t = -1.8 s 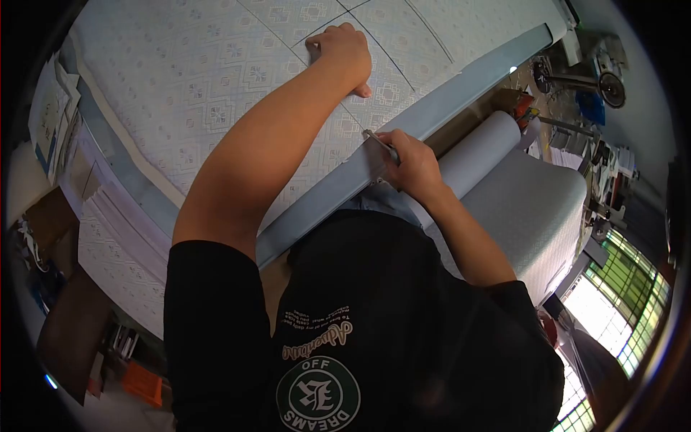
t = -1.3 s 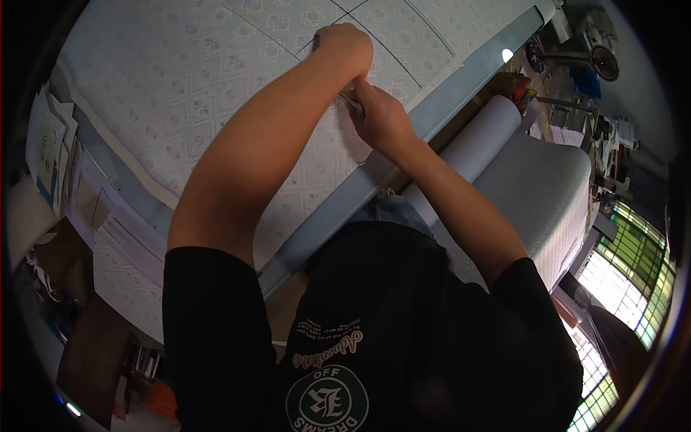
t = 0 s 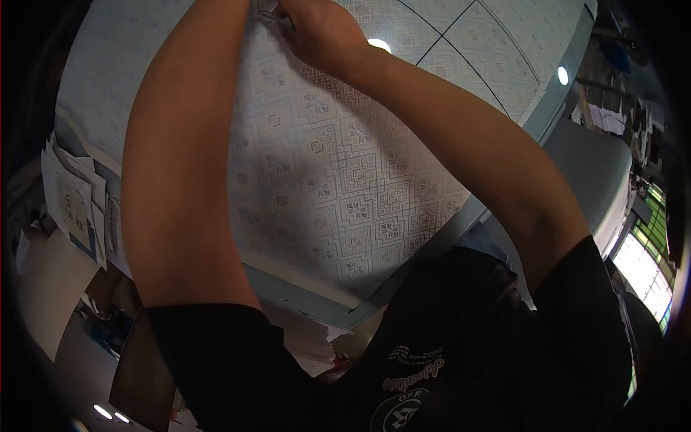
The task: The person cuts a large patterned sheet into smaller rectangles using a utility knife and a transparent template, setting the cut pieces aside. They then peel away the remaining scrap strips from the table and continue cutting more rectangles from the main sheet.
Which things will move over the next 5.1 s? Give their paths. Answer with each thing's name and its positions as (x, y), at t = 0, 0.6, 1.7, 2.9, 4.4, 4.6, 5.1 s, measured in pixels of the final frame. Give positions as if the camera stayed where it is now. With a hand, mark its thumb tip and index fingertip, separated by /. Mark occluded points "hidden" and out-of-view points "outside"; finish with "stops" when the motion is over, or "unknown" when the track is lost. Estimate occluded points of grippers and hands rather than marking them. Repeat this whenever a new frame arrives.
grey utility knife: (276, 16) (466, 108) (383, 219) (446, 183) stops
transparent template with cross lines: (441, 36) (397, 87) (310, 183) (317, 181) stops
left hand: (333, 36)/(306, 31) (249, 105)/(229, 115) (547, 414)/(554, 413) (384, 273)/(348, 274) (387, 271)/(356, 272) stops
right hand: (292, 32)/(298, 20) (456, 122)/(459, 91) (404, 223)/(388, 229) (440, 219)/(446, 205) stops

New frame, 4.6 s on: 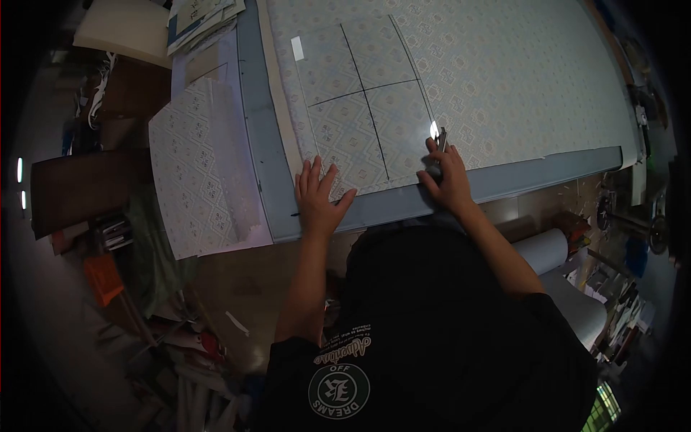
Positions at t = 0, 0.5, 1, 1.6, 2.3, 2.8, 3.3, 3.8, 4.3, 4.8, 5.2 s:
grey utility knife: (442, 141) (442, 142) (441, 141) (441, 142) (442, 142) (441, 141) (462, 142) (480, 182) (464, 173) (461, 175) (459, 171)
left hand: (353, 191)/(333, 167) (352, 191)/(333, 166) (353, 192)/(333, 168) (353, 193)/(333, 168) (352, 192)/(334, 166) (352, 192)/(334, 166) (352, 191)/(334, 166) (352, 192)/(333, 166) (369, 148)/(358, 130) (410, 117)/(401, 72) (407, 112)/(392, 64)
right hand: (422, 174)/(433, 157) (423, 174)/(432, 157) (422, 175)/(432, 156) (423, 174)/(430, 158) (421, 175)/(432, 158) (421, 175)/(432, 157) (433, 165)/(446, 152) (473, 179)/(481, 175) (459, 176)/(464, 168) stops

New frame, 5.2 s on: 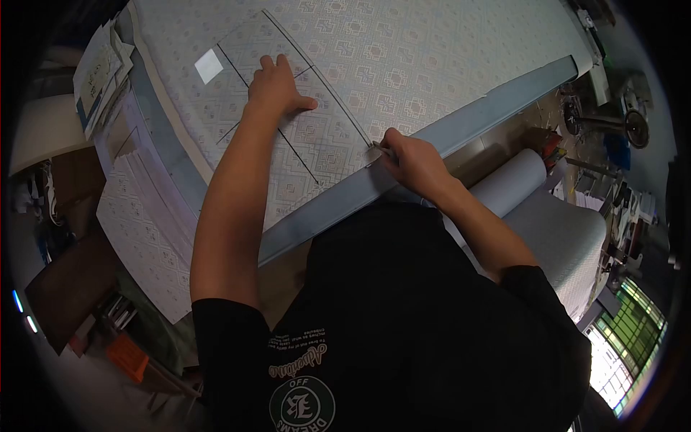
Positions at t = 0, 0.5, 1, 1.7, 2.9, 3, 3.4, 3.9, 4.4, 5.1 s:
grey utility knife: (385, 151) (381, 144) (357, 109) (270, 7) (175, 70) (175, 69) (196, 33) (383, 80) (388, 144) (381, 139)
left hand: (312, 107)/(280, 62) (309, 105)/(276, 61) (292, 86)/(266, 40) (291, 84)/(263, 41) (274, 74)/(240, 42) (273, 75)/(241, 42) (283, 84)/(263, 71) (303, 154)/(279, 131) (312, 174)/(268, 136) (309, 171)/(265, 134)
right hand: (385, 158)/(388, 145) (373, 148)/(380, 139) (351, 108)/(356, 100) (267, 11)/(273, 3) (179, 74)/(173, 70) (178, 75)/(173, 71) (194, 41)/(196, 34) (373, 92)/(379, 83) (392, 154)/(382, 147) (388, 142)/(379, 138)

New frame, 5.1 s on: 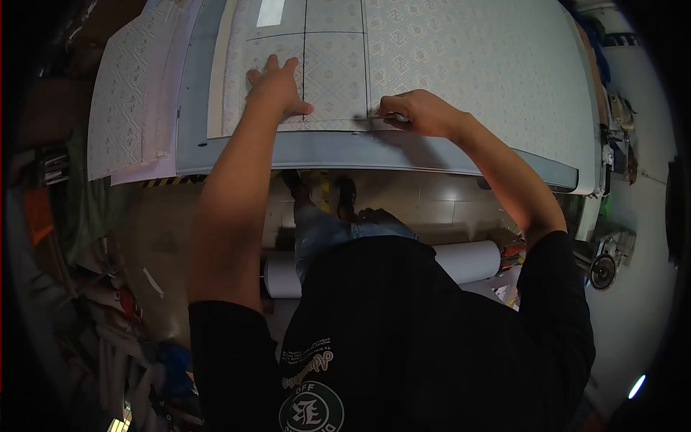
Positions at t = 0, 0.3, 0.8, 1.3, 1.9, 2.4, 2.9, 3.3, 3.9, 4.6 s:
grey utility knife: (387, 116) (387, 117) (316, 117) (257, 127) (253, 129) (250, 143) (234, 139) (234, 138) (236, 91) (244, 28)
left hand: (305, 111)/(293, 60) (304, 111)/(293, 61) (299, 109)/(292, 61) (251, 105)/(280, 63) (253, 102)/(278, 66) (258, 105)/(282, 68) (271, 90)/(291, 51) (266, 91)/(290, 50) (269, 85)/(294, 51) (266, 45)/(292, 20)
right hand: (390, 123)/(385, 114) (390, 123)/(389, 115) (325, 125)/(322, 117) (271, 127)/(265, 122) (252, 134)/(249, 126) (247, 147)/(244, 135) (229, 142)/(236, 136) (230, 140)/(238, 136) (232, 91)/(241, 85) (234, 20)/(251, 4)

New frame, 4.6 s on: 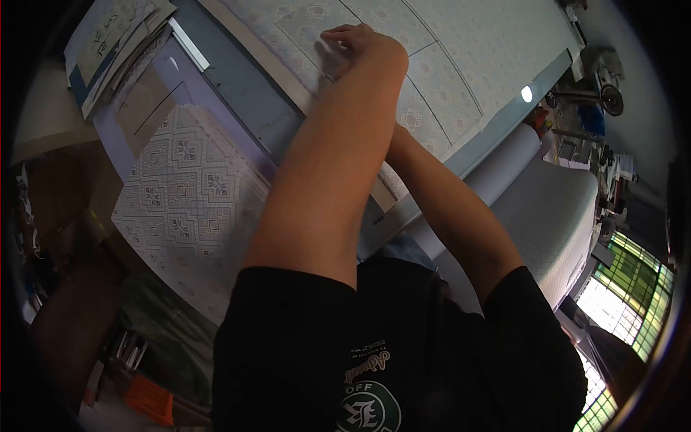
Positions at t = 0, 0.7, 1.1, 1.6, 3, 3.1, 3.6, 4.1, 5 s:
grey utility knife: (340, 86) (283, 27) (408, 99) (504, 191) (550, 73) (548, 66) (544, 62) stops
transparent template with cross lines: (406, 58) (406, 58) (406, 58) (391, 64) outside stops
patterned rectangular cut pieces: hidden hidden hidden (381, 75) (381, 75) (381, 75) (400, 58) (524, 17) (484, 36)
left hand: (362, 92)/(353, 51) (370, 81)/(360, 55) (359, 74)/(348, 50) (360, 99)/(340, 56) (364, 6)/outside (375, 9)/outside outside outside outside
right hand: (332, 83)/(341, 55) (277, 28)/(286, 22) (354, 138)/(356, 122) (496, 196)/(499, 190) (546, 74)/(548, 65) (544, 67)/(546, 59) (541, 63)/(544, 55) stops

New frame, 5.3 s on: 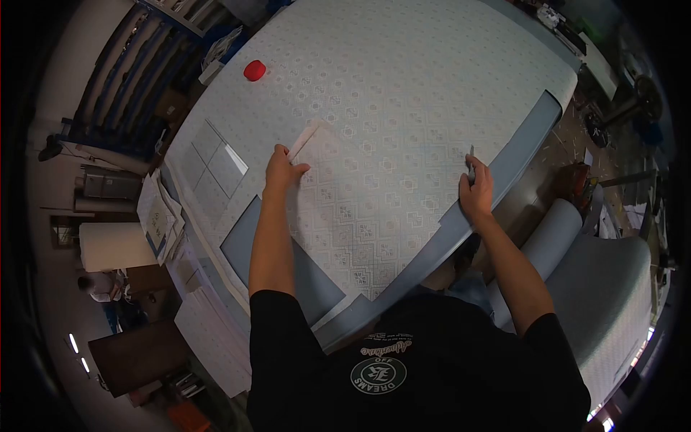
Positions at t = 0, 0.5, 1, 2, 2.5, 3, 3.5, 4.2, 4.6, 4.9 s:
grey utility knife: (471, 166) (471, 175) (491, 163) (535, 94) (538, 92) (538, 92) (538, 94) (538, 89) (549, 97) (563, 86)
patterned rectangular cut pieces: (356, 205) (451, 249) (330, 273) (467, 148) stops
patterned rectangular cut pieces: (419, 162) (419, 162) (419, 162) (421, 122) (460, 44) (443, 95) (442, 100) (471, 52) (400, 22) (316, 211)
left hand: (304, 166)/(285, 152) (338, 302)/(307, 266) (235, 264)/(218, 257) (374, 77)/(358, 74) (435, 12)/(432, 11) (430, 46)/(423, 37) (424, 49)/(414, 41) (391, 20)/(380, 16) (255, 17)/(218, 35) (207, 251)/(197, 249)
right hand: (467, 176)/(470, 158) (469, 187)/(467, 168) (488, 173)/(485, 153) (532, 100)/(533, 85) (534, 100)/(537, 85) (535, 100)/(537, 83) (533, 100)/(534, 85) (534, 100)/(538, 86) (542, 96)/(546, 87) (561, 87)/(561, 84)

